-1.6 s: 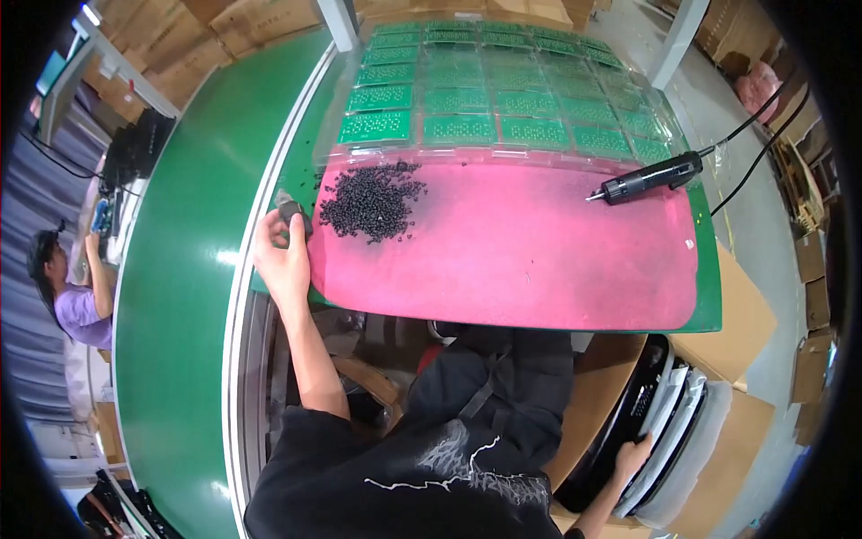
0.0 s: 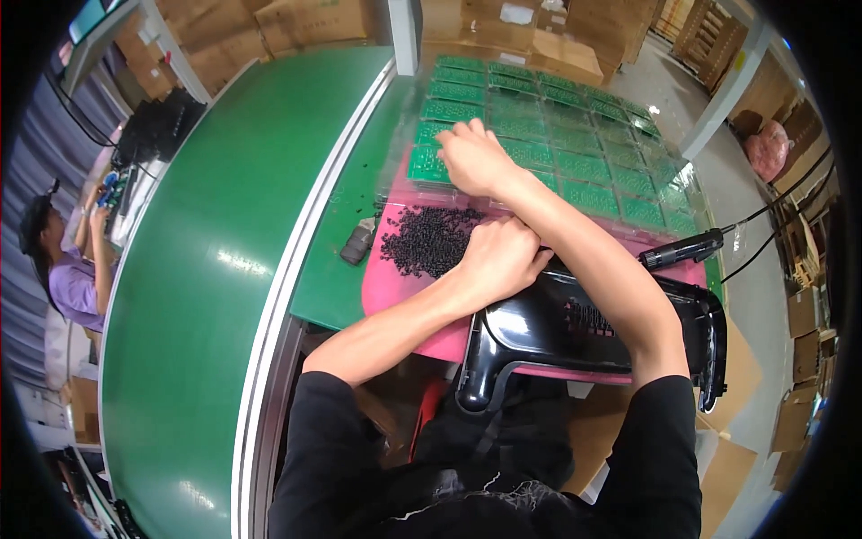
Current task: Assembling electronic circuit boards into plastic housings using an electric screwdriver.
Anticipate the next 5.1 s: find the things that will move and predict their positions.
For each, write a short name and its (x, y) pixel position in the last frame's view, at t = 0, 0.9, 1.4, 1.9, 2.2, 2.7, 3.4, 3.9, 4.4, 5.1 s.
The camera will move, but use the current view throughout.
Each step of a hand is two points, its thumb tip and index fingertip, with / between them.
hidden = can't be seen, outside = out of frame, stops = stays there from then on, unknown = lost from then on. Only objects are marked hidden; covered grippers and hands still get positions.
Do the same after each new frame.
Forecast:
black electric screwdriver: (681, 251) (681, 251) (681, 251) (681, 251) (681, 251) (681, 251) (679, 241) (690, 257) (682, 286) (676, 304)
green circuit board: (434, 163) (620, 279) (594, 353) (591, 315) stops
left hand: (542, 254)/(534, 236) (597, 303)/(599, 254) (546, 366)/(584, 317) (548, 339)/(574, 287) (546, 335)/(572, 285) (543, 335)/(571, 286) (465, 241)/(475, 223) (543, 251)/(550, 239) (578, 283)/(586, 272) (579, 302)/(591, 291)
right hand: (443, 158)/(439, 139) (635, 308)/(641, 279) (632, 363)/(631, 340) (613, 345)/(628, 301) (611, 345)/(623, 302) (612, 346)/(624, 299) (714, 214)/(710, 212) (747, 238)/(714, 215) (773, 303)/(737, 247) (749, 381)/(745, 316)

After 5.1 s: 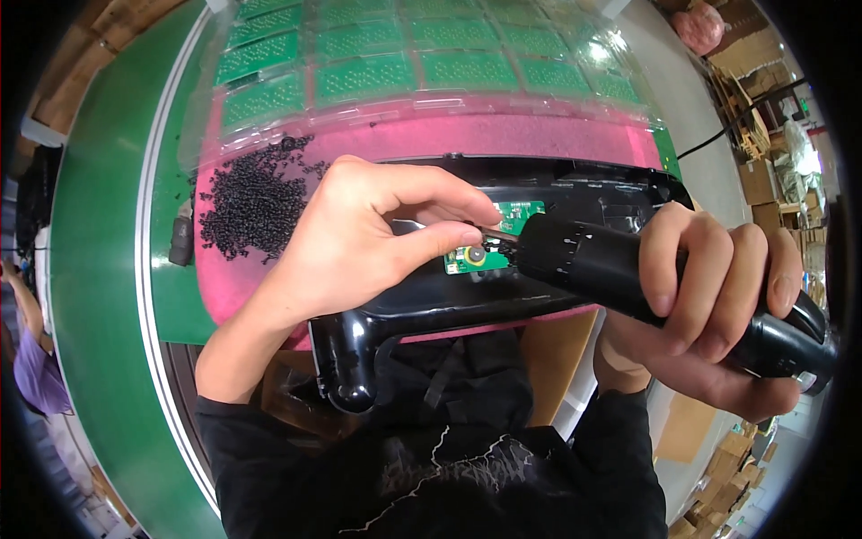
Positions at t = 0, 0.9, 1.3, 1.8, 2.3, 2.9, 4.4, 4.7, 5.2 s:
black electric screwdriver: (660, 290) (674, 198) (663, 174) (644, 266) (640, 284) (609, 198) (602, 175) (573, 127) (611, 256)
left hand: (466, 237)/(483, 215) (416, 245)/(464, 230) (407, 243)/(457, 228) (468, 260)/(499, 207) (473, 267)/(497, 224) (438, 182)/(436, 168) (440, 199)/(439, 187) (443, 205)/(439, 193) (468, 244)/(468, 227)
right hand: (771, 415)/(781, 289) (764, 229)/(671, 153) (744, 226)/(641, 146) (794, 358)/(779, 250) (786, 383)/(782, 280) (752, 240)/(623, 125) (700, 178)/(560, 112) (638, 144)/(492, 110) (772, 368)/(734, 217)

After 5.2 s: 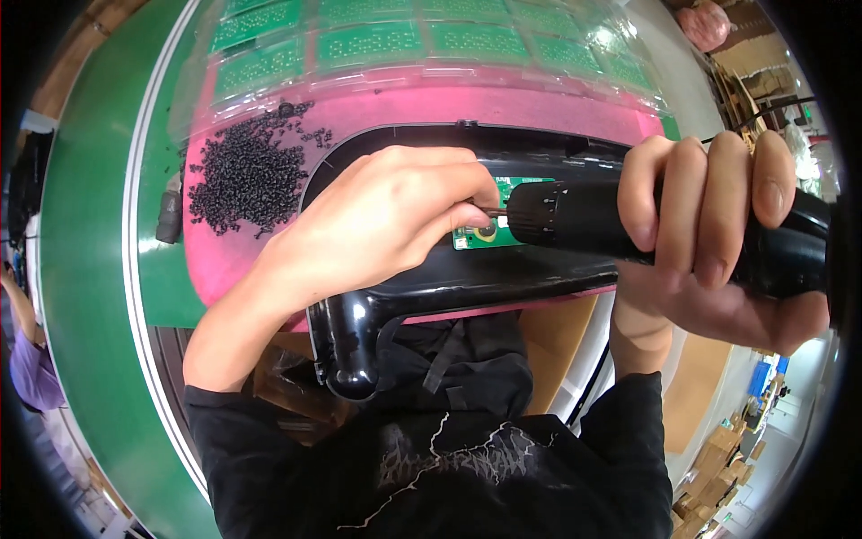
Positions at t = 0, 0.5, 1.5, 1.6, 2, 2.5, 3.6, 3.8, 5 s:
black electric screwdriver: (660, 229) (648, 228) (653, 241) (657, 245) (687, 263) (707, 282) (718, 253) (719, 259) (700, 291)
left hand: (479, 219)/(480, 201) (461, 182)/(449, 179) (447, 235)/(452, 208) (463, 241)/(468, 213) (475, 243)/(476, 225) (480, 265)/(494, 232) (497, 337)/(537, 340) (502, 329)/(535, 322) (487, 240)/(498, 225)
right hand: (795, 356)/(768, 201) (758, 320)/(632, 186) (758, 363)/(645, 181) (790, 377)/(737, 217) (793, 380)/(786, 248) (780, 397)/(775, 271) (781, 332)/(730, 219) (781, 344)/(735, 230) (769, 416)/(789, 300)

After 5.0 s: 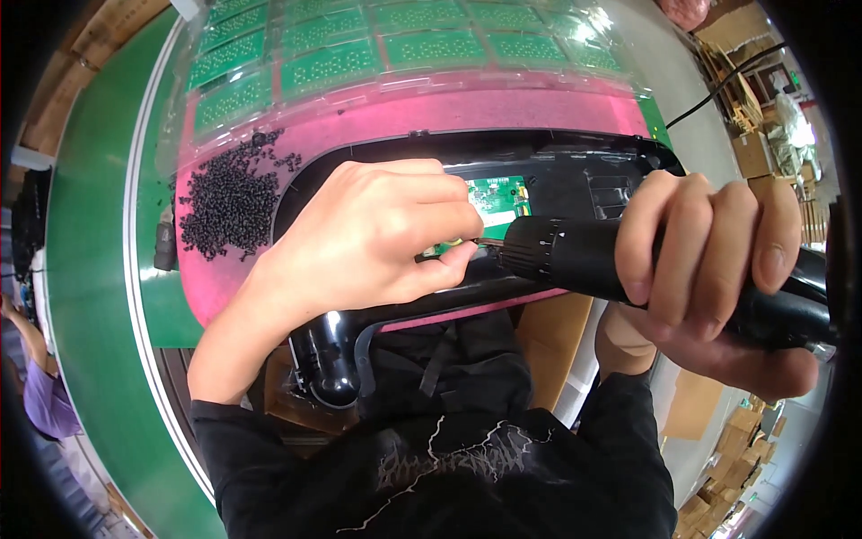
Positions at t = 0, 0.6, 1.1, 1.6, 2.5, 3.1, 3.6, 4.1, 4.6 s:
black electric screwdriver: (660, 274) (688, 189) (685, 148) (697, 194) (681, 129) stops
black plastic housing: (485, 226) (485, 226) (485, 226) (485, 226) (536, 247) (441, 215) (99, 344) (97, 405) (97, 405)
black plastic housing: hidden hidden hidden hidden hidden hidden hidden (617, 332) (692, 386)
green circuit board: (482, 210) (482, 210) (482, 210) (482, 210) (482, 210) (302, 391) (95, 375) (94, 419) (94, 419)
left hand: (450, 244)/(457, 228) (438, 220)/(451, 197) unknown
right hand: (761, 407)/(772, 272) (762, 233)/(661, 156) (637, 187)/(593, 133) (710, 150)/(673, 145) unknown

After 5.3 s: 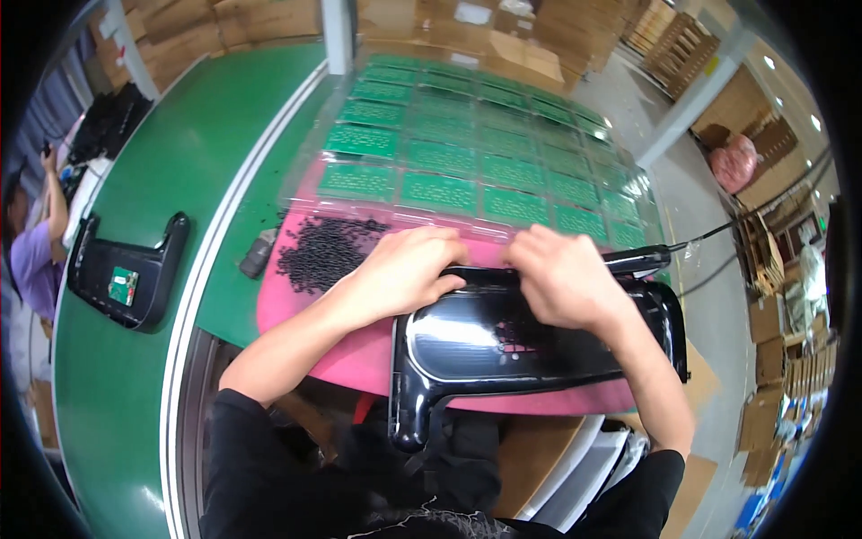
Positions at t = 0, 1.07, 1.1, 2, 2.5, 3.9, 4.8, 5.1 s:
black electric screwdriver: (633, 260) (633, 260) (633, 260) (633, 260) (633, 260) (569, 176) (603, 270) (595, 272)
black plastic housing: (532, 337) (493, 308) stops
green circuit board: hidden (514, 243) (512, 253) (492, 300) (485, 290) stops
left hand: (461, 286)/(464, 262) (452, 253)/(477, 162) (455, 265)/(484, 182) (446, 310)/(464, 263) (441, 305)/(457, 255) (358, 217)/(361, 205) (460, 274)/(470, 261) (458, 274)/(469, 258)
right hand: (522, 270)/(520, 258) (532, 220)/(522, 211) (531, 231)/(522, 222) (531, 331)/(540, 281) (523, 318)/(529, 269) (579, 168)/(581, 160) (710, 283)/(671, 229) (703, 286)/(666, 227)

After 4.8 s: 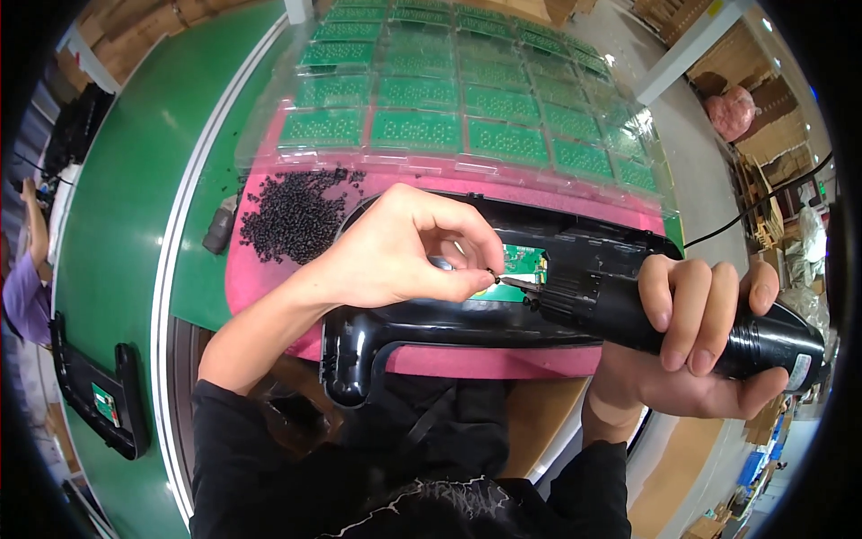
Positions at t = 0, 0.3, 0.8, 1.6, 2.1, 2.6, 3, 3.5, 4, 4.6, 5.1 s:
black electric screwdriver: (673, 323) (664, 325) (684, 234) (643, 206) (622, 178) (656, 295) (640, 279) (555, 201) (485, 159) (621, 262) (564, 261)
left hand: (479, 286)/(491, 267) (476, 286)/(489, 264) (466, 237)/(471, 237) (428, 261)/(467, 258) (423, 258)/(468, 257) (482, 269)/(503, 241) (479, 267)/(506, 236) (455, 238)/(471, 212) (451, 238)/(466, 218) (482, 267)/(499, 238) (465, 227)/(463, 216)
right hand: (783, 383)/(762, 294) (778, 396)/(760, 294) (751, 256)/(696, 190) (685, 211)/(637, 178) (656, 183)/(606, 167) (767, 377)/(736, 240) (746, 364)/(701, 221) (648, 219)/(577, 166) (552, 162)/(518, 149) (755, 291)/(685, 200) (673, 281)/(589, 210)

